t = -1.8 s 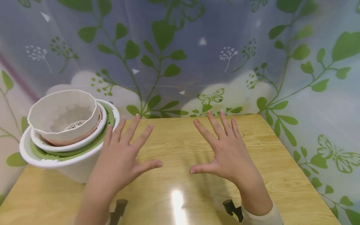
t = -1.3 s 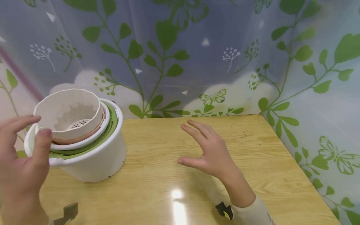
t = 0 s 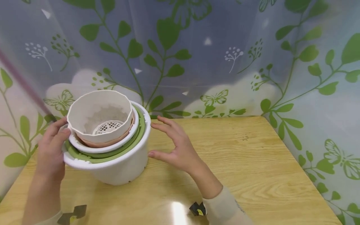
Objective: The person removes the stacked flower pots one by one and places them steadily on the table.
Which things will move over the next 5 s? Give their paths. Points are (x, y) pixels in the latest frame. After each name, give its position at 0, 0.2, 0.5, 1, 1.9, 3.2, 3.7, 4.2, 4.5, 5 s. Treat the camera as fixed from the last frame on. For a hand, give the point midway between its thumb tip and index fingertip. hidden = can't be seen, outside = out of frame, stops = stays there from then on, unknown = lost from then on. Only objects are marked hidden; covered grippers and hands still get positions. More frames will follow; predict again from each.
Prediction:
small cream faceted flower pot: (101, 117) (111, 118) (126, 119) (140, 123) (151, 126) (153, 126) (162, 118) (186, 109) (211, 98) (218, 107)
small orange flower pot: (103, 144) (112, 145) (127, 146) (141, 151) (154, 135) stops
medium white round flower pot: (104, 151) (113, 151) (128, 152) (141, 156) (153, 162) stops
large white flower pot with nested green pots: (110, 151) (118, 152) (131, 152) (143, 156) (153, 158) stops
left hand: (77, 123) (86, 122) (101, 123) (114, 125) (130, 153) (139, 171) stops
right hand: (152, 139) (156, 140) (159, 148) (172, 155) (181, 138) (171, 142) (185, 141) (212, 136) (224, 125) (224, 122)

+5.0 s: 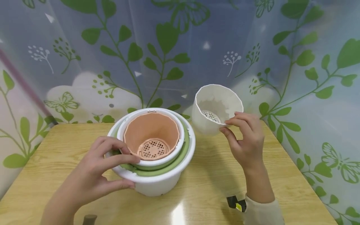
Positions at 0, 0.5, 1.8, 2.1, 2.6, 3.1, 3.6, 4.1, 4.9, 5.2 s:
small cream faceted flower pot: (216, 109) (229, 125) (258, 129) (261, 130) (261, 129) (259, 132) stops
left hand: (139, 173) (139, 173) (140, 173) (140, 173) (139, 173) (136, 173) (132, 176) stops
right hand: (222, 125) (230, 135) (256, 134) (258, 134) (259, 135) (250, 130) (204, 137) (177, 151) (160, 158) (156, 159)

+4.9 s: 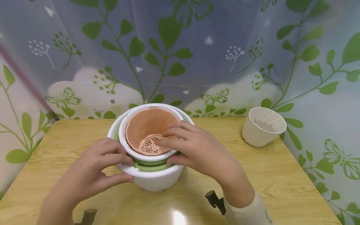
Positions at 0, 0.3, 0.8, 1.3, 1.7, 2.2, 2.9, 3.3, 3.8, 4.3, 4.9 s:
small orange flower pot: (152, 133) (152, 133) (152, 133) (153, 132) (154, 132) (153, 131) (155, 126) (166, 112) (197, 100) (223, 101) (222, 105)
right hand: (163, 153) (158, 154) (157, 155) (153, 155) (154, 157) (157, 145) (165, 139) (179, 131) (208, 128) (224, 124) (221, 121)

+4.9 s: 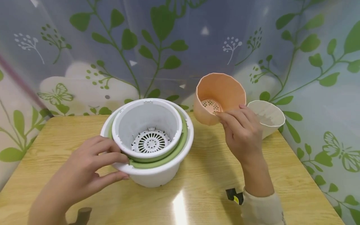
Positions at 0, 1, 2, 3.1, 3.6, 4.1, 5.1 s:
small orange flower pot: (219, 99) (216, 112) (222, 115) (226, 115) stops
right hand: (218, 115) (217, 118) (222, 120) (226, 121) (226, 121) (226, 120) (195, 124)

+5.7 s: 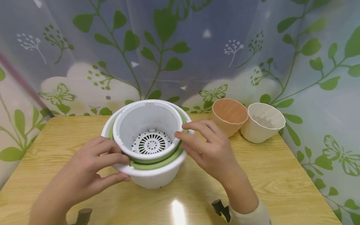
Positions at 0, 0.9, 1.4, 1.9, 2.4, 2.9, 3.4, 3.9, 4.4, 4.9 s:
right hand: (179, 137) (168, 145) (161, 149) (162, 151) (162, 149) (162, 151) (163, 150) (164, 146) (164, 144) (169, 140)

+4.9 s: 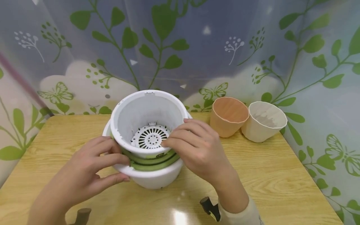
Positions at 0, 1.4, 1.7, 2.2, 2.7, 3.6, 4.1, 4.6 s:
medium white round flower pot: (150, 124) (170, 100) (185, 90) (203, 81) (213, 78) (218, 81) (214, 84) (206, 90)
right hand: (167, 140) (196, 130) (211, 124) (223, 117) (227, 109) (225, 105) (221, 105) (212, 106)

